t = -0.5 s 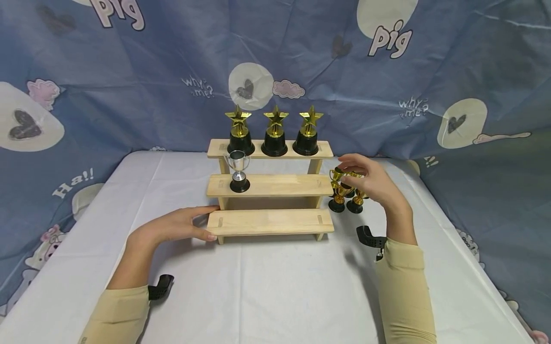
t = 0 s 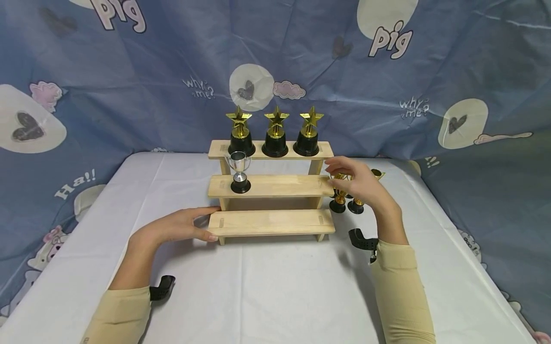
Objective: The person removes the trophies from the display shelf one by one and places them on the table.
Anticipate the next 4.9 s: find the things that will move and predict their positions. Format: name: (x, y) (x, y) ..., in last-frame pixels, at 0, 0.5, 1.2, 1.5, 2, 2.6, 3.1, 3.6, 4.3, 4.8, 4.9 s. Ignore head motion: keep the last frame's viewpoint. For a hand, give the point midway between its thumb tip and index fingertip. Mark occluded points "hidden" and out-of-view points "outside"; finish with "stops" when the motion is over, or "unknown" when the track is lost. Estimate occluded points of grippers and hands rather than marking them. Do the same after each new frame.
small silver cup trophy: (239, 174) (239, 174) (239, 174) (239, 174) (239, 174) (239, 174) (239, 174) (240, 177) (252, 180) (275, 181) (279, 181)
right hand: (320, 172) (310, 174) (293, 174) (283, 174) (271, 169) (248, 163) (235, 163) (231, 164) (246, 165) (269, 165) (276, 165)

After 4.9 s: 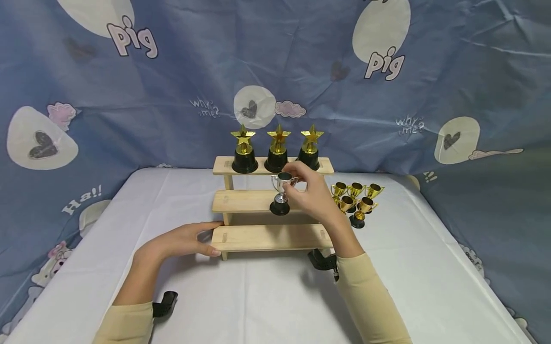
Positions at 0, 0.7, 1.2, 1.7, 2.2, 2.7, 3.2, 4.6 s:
small silver cup trophy: (282, 194) (325, 191) (338, 189) (355, 187) (374, 187) (388, 188) (394, 191) (379, 212)
right hand: (278, 178) (323, 175) (339, 174) (355, 171) (375, 171) (390, 174) (396, 178) (374, 200)

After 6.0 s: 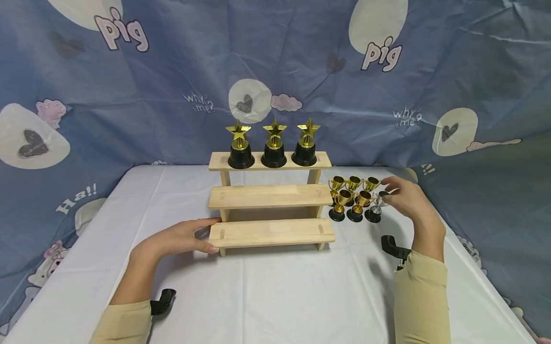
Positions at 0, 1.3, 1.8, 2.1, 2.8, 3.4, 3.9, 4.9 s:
right hand: (375, 190) (348, 174) (340, 165) (331, 158) (316, 139) (308, 126) (304, 130) (315, 131)

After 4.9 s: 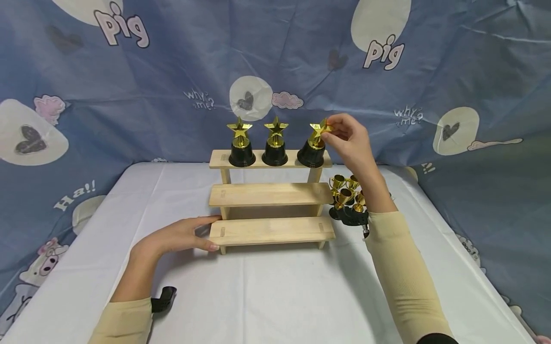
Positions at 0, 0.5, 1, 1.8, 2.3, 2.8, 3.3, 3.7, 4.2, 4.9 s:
gold star trophy with black base: (315, 144) (324, 151) (334, 160) (348, 181) (350, 190) (354, 196) (356, 200) (352, 209) (348, 219) (347, 223)
right hand: (317, 129) (326, 136) (336, 147) (349, 168) (354, 178) (358, 184) (359, 188) (354, 197) (349, 207) (347, 213)

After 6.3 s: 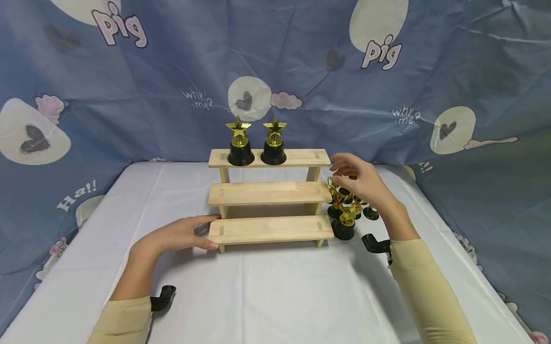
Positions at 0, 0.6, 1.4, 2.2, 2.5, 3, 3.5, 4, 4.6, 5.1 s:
gold star trophy with black base: (274, 141) (274, 141) (274, 141) (274, 141) (274, 143) (274, 143) (279, 145) (291, 148) (304, 155) (312, 160)
right hand: (325, 168) (309, 154) (289, 134) (269, 126) (269, 127) (270, 129) (277, 128) (289, 132) (303, 138) (311, 144)

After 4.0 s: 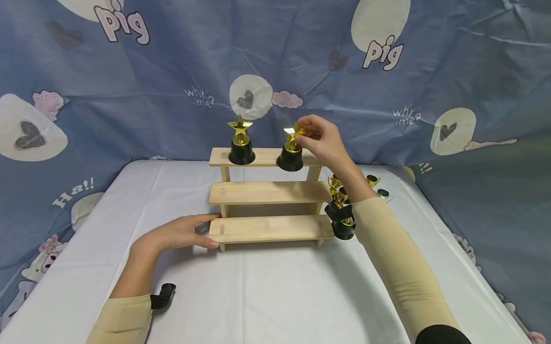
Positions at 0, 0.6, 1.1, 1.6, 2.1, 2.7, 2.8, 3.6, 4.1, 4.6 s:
gold star trophy with black base: (292, 147) (305, 154) (313, 159) (322, 166) (334, 174) (349, 182) (352, 183) (373, 189) (384, 196) (380, 208)
right hand: (290, 131) (304, 138) (312, 143) (321, 150) (333, 158) (350, 167) (353, 168) (376, 173) (387, 180) (382, 195)

